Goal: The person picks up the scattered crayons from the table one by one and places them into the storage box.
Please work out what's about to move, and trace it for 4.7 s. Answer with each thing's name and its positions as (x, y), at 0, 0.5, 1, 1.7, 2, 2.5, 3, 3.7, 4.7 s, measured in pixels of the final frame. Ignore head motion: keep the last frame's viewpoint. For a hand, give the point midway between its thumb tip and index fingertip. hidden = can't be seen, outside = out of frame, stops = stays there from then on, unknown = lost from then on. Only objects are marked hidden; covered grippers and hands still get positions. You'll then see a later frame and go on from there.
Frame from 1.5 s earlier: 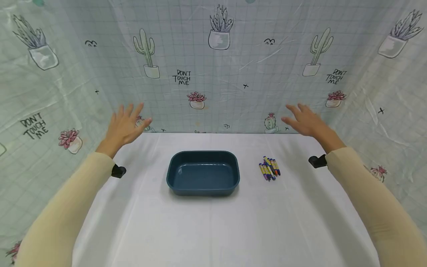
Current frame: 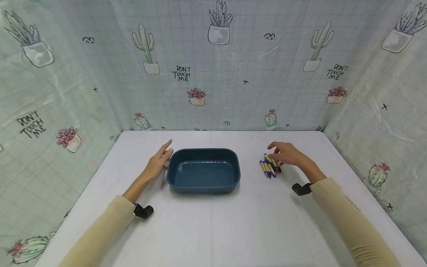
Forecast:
dark green crayon with yellow wrapper: (270, 161) (270, 160) (270, 160) (271, 156) (270, 153) (264, 148) (254, 146) (225, 147) (200, 172)
left hand: (170, 145) (176, 150) stops
right hand: (267, 153) (265, 156) (265, 156) (267, 153) (266, 149) (260, 145) (246, 142) (218, 145) (193, 171)

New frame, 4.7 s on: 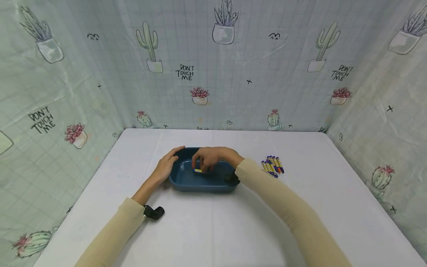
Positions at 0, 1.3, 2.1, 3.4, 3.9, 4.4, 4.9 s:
blue crayon with yellow wrapper: (280, 165) (280, 165) hidden (280, 164) (281, 163) (281, 162) (276, 154)
right hand: (195, 170) (194, 176) (231, 151) (277, 162) (278, 161) (278, 158) (272, 151)

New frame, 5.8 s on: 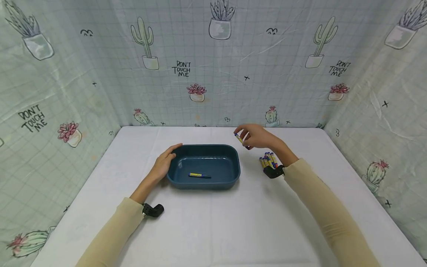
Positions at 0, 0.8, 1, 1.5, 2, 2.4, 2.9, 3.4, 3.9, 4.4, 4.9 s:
blue crayon with yellow wrapper: (242, 142) (216, 149) (210, 153) (202, 162) (201, 168) (199, 170) stops
right hand: (237, 139) (210, 147) (205, 151) (195, 160) (193, 167) (192, 169) (193, 171) (198, 166) (210, 153) (233, 147) (255, 148)

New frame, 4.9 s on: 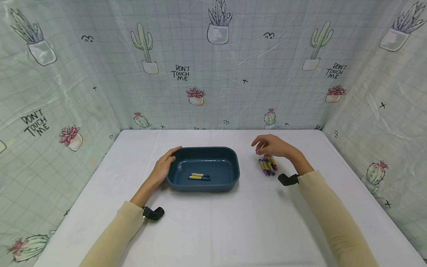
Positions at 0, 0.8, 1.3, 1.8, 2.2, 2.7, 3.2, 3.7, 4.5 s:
red crayon with yellow wrapper: (274, 163) (274, 163) (274, 162) (275, 161) (272, 157) (259, 149) (242, 146) (223, 149) (204, 165)
right hand: (253, 150) (270, 157) (270, 159) (272, 158) (269, 154) (255, 147) (237, 143) (217, 147) (197, 164)

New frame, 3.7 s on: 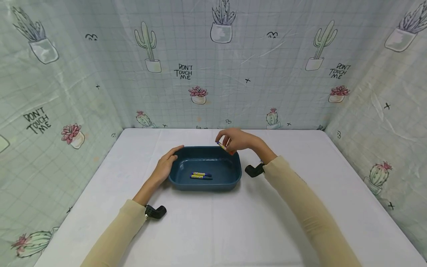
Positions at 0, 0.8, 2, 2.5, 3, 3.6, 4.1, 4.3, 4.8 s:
red crayon with yellow wrapper: (225, 148) (206, 164) (204, 171) stops
right hand: (219, 147) (199, 163) (202, 164) (224, 151) (245, 149) (270, 152) (273, 158) stops

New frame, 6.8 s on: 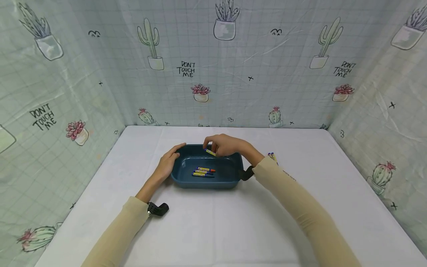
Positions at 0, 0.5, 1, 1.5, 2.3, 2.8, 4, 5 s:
black crayon with yellow wrapper: (213, 154) (208, 163) (207, 166) stops
right hand: (208, 152) (203, 161) (201, 165) (200, 166) (200, 161) (215, 150) (264, 146) (272, 158)

